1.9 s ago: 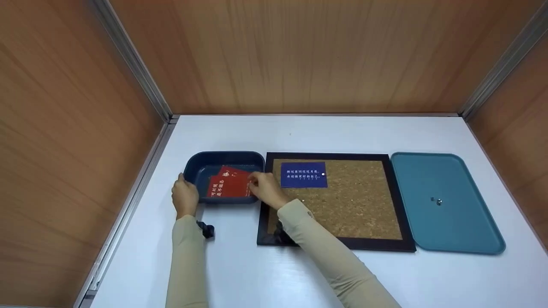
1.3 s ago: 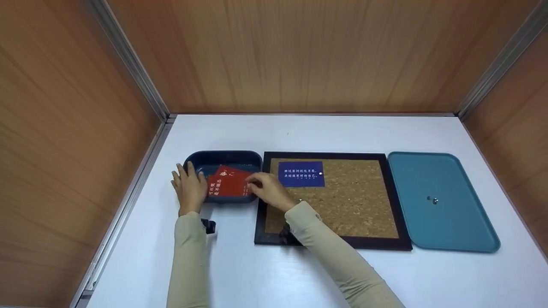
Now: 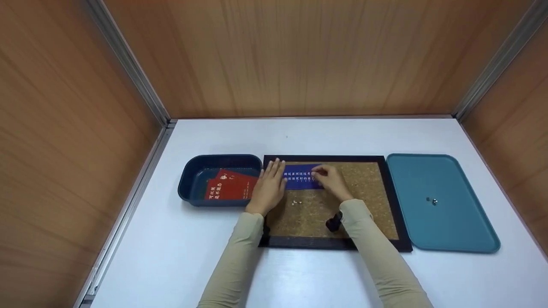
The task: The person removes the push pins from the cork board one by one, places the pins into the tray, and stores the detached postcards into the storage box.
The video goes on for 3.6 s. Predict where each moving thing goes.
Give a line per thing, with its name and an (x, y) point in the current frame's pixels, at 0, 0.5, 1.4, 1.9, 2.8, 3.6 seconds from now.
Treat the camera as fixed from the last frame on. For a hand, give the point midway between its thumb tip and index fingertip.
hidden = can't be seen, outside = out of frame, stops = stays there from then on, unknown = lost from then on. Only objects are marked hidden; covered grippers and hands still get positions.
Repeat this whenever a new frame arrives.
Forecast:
left hand: (282, 170) (293, 174) (296, 179) stops
right hand: (308, 172) (316, 172) (318, 175) stops

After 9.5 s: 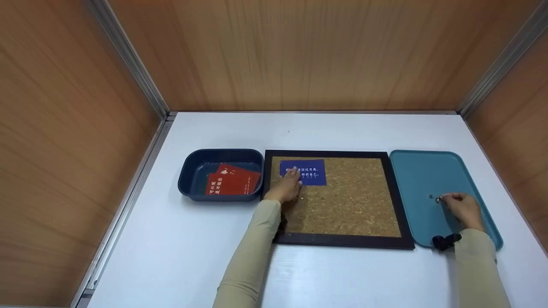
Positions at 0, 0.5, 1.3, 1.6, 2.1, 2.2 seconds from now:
right hand: (439, 197) (443, 189) (412, 170) (398, 166) (373, 162) unknown

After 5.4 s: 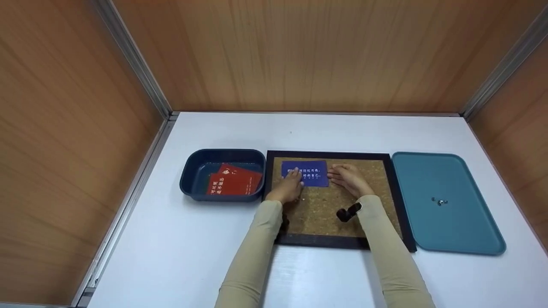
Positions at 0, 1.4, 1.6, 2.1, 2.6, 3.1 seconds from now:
right hand: (328, 167) (321, 171) (319, 175) stops

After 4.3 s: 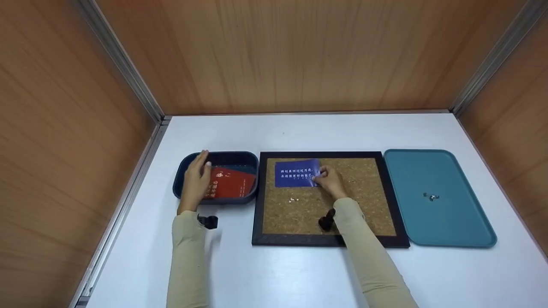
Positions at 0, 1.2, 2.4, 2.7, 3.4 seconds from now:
left hand: (205, 156) (174, 174) (172, 179) stops

